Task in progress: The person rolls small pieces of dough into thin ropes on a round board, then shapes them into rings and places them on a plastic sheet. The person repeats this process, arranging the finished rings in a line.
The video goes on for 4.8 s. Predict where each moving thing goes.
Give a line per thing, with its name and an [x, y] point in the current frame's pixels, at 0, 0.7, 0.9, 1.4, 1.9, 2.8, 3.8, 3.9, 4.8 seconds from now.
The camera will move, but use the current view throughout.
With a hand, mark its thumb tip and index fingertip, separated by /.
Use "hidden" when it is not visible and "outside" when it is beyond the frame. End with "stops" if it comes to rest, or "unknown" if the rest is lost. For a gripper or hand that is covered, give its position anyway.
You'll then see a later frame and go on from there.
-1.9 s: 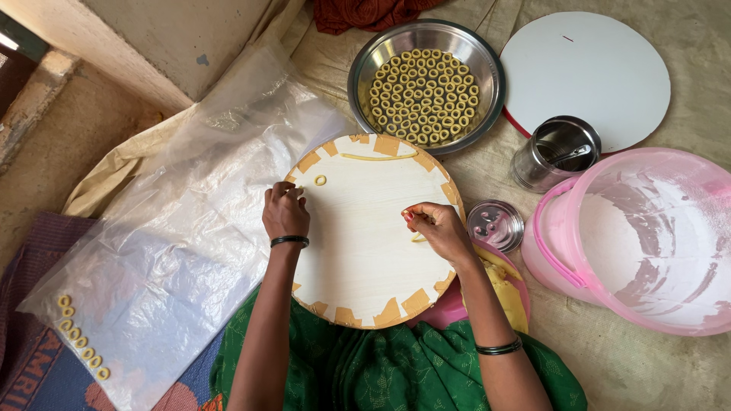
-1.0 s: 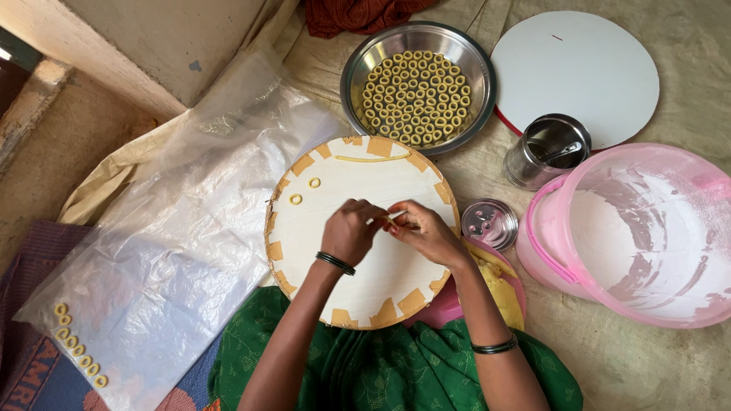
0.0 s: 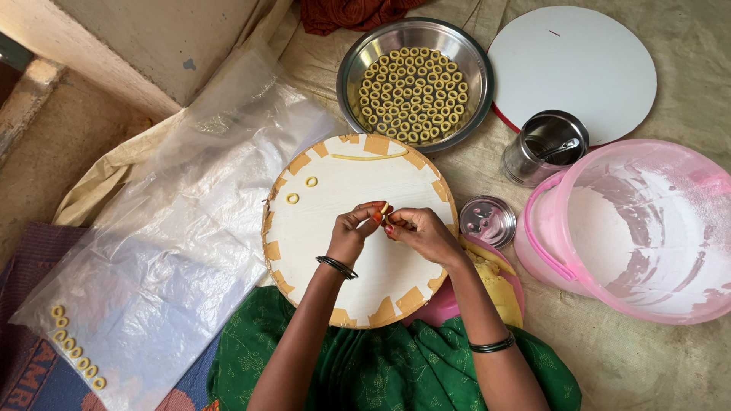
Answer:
small yellow dough ring: [385, 210] [385, 217] [375, 207] [370, 210] [367, 209] [324, 171] [336, 169] stops
left hand: [379, 220]/[386, 208] [380, 225]/[381, 217] [376, 213]/[379, 206] [367, 213]/[375, 207] [368, 216]/[370, 212] [325, 175]/[328, 176] [390, 221]/[396, 214] [388, 219]/[392, 212] [382, 215]/[391, 211]
right hand: [387, 229]/[383, 227] [389, 227]/[387, 230] [397, 215]/[394, 215] [399, 213]/[397, 214] [398, 214]/[395, 215] [398, 213]/[398, 214] [401, 222]/[400, 202] [397, 225]/[398, 204] [399, 220]/[398, 211]

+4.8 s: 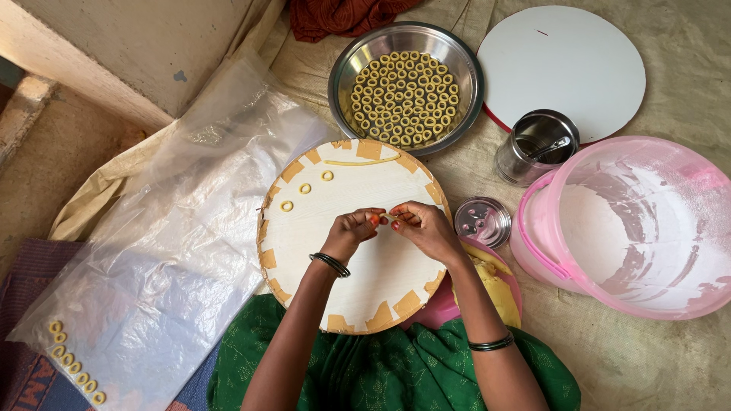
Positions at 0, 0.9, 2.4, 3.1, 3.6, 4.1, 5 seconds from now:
small yellow dough ring: [386, 216] [387, 217] [370, 214] [360, 211] [317, 203] stops
left hand: [375, 220]/[384, 215] [383, 224]/[386, 214] [365, 216]/[375, 208] [363, 214]/[363, 205] [314, 209]/[311, 205] [380, 229]/[383, 207] [377, 215]/[376, 213]
right hand: [393, 225]/[392, 215] [388, 230]/[390, 237] [394, 221]/[392, 223] stops

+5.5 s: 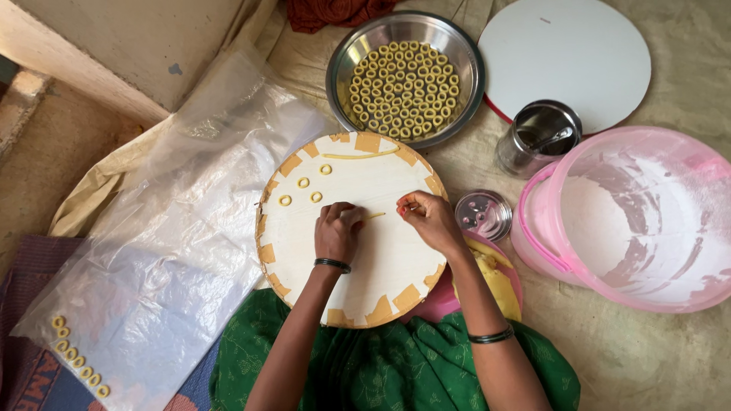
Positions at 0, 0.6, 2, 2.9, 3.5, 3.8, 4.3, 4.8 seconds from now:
left hand: [358, 224]/[362, 213] [399, 212]/[366, 177] [404, 210]/[374, 174] [417, 244]/[388, 204] [395, 243]/[374, 208] [364, 222]/[363, 217] [373, 219]/[372, 217] [377, 219]/[382, 222]
right hand: [400, 210]/[398, 206] [407, 210]/[404, 206] [410, 206]/[407, 204] [410, 204]/[407, 201] [409, 206]/[405, 202] [404, 208]/[403, 204] [385, 219]/[385, 213] [389, 216]/[389, 210]

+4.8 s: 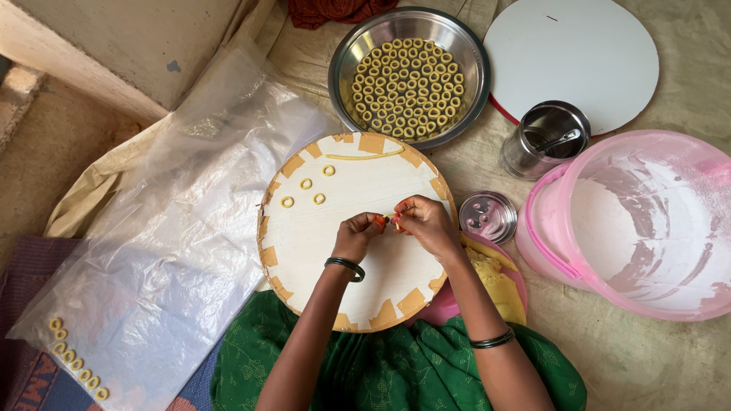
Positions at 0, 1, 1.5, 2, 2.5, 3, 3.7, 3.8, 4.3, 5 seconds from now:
small yellow dough piece: [389, 220] [393, 206] [394, 204] [392, 205] [380, 204] [374, 202] [371, 206] [369, 208] [381, 229] [329, 284]
left hand: [381, 221]/[387, 223] [391, 216]/[394, 205] [393, 212]/[395, 203] [392, 214]/[394, 207] [377, 212]/[380, 205] [372, 208]/[373, 207] [368, 214]/[367, 216] [366, 218]/[367, 217] [376, 236]/[374, 228] [228, 281]/[232, 276]
right hand: [395, 218]/[395, 212] [404, 208]/[404, 207] [405, 209]/[406, 205] [404, 207]/[403, 208] [408, 202]/[405, 208] [410, 203]/[406, 207] [403, 208]/[399, 212] [401, 209]/[397, 213] [390, 223]/[378, 222] [334, 275]/[329, 270]

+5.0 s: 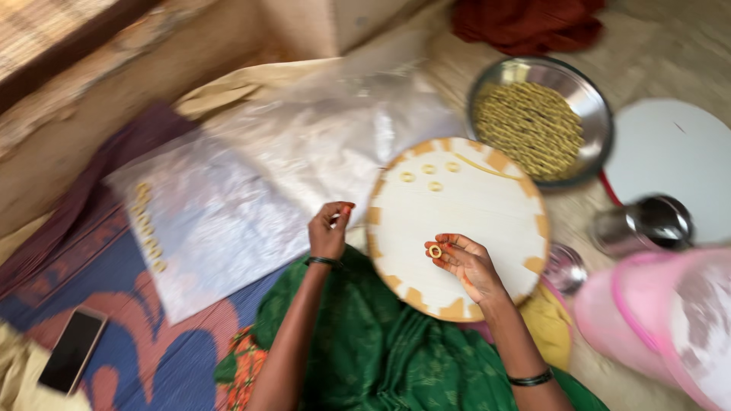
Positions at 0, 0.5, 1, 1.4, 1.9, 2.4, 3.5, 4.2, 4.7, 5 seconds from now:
small yellow dough ring: [407, 176] [407, 176] [407, 176] [407, 176] [407, 176] [407, 176] [440, 161] [407, 160] [205, 249] [178, 275]
small yellow dough piece: [435, 251] [310, 251] [233, 256] [190, 266] [178, 267] [179, 267] [174, 257] stops
left hand: [347, 208]/[349, 206] [243, 243]/[218, 231] [258, 249]/[232, 229] [257, 248]/[232, 231] [254, 244]/[230, 231] [251, 245]/[225, 231] [265, 253]/[242, 238] [270, 251]/[246, 235] [261, 252]/[240, 235] [251, 246]/[227, 231]
right hand: [446, 245]/[439, 240] [314, 244]/[312, 240] [238, 255]/[235, 248] [191, 266]/[191, 259] [189, 267]/[180, 264] [188, 260]/[183, 257] [431, 160]/[432, 152] [407, 165]/[406, 159] [211, 246]/[212, 240] [186, 264]/[189, 254]

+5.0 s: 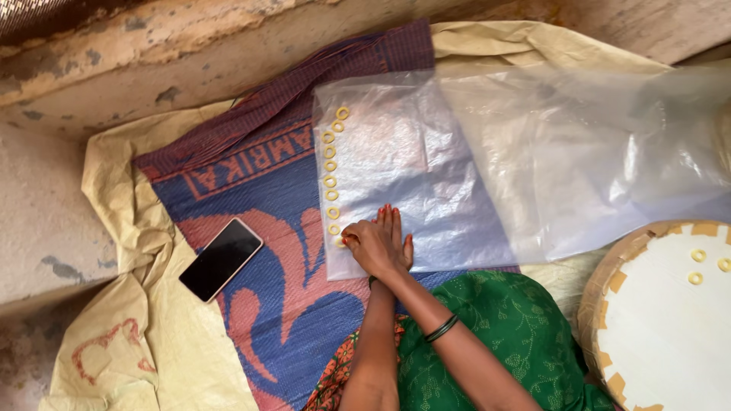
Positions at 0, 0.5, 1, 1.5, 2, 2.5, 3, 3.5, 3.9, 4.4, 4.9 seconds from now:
small yellow dough ring: [698, 256] [698, 256] [698, 256] [698, 256] [698, 256] [698, 256] [698, 256] [694, 275] [627, 242] [369, 234] [327, 241]
right hand: [350, 232]/[354, 220] [343, 241]/[340, 233] [341, 241]/[339, 233] [340, 238]/[339, 229] [369, 242]/[366, 231] [484, 255]/[486, 247] [722, 285]/[724, 277] [699, 274]/[697, 271] [635, 241]/[638, 232] [376, 233]/[376, 226] [333, 239]/[332, 233]

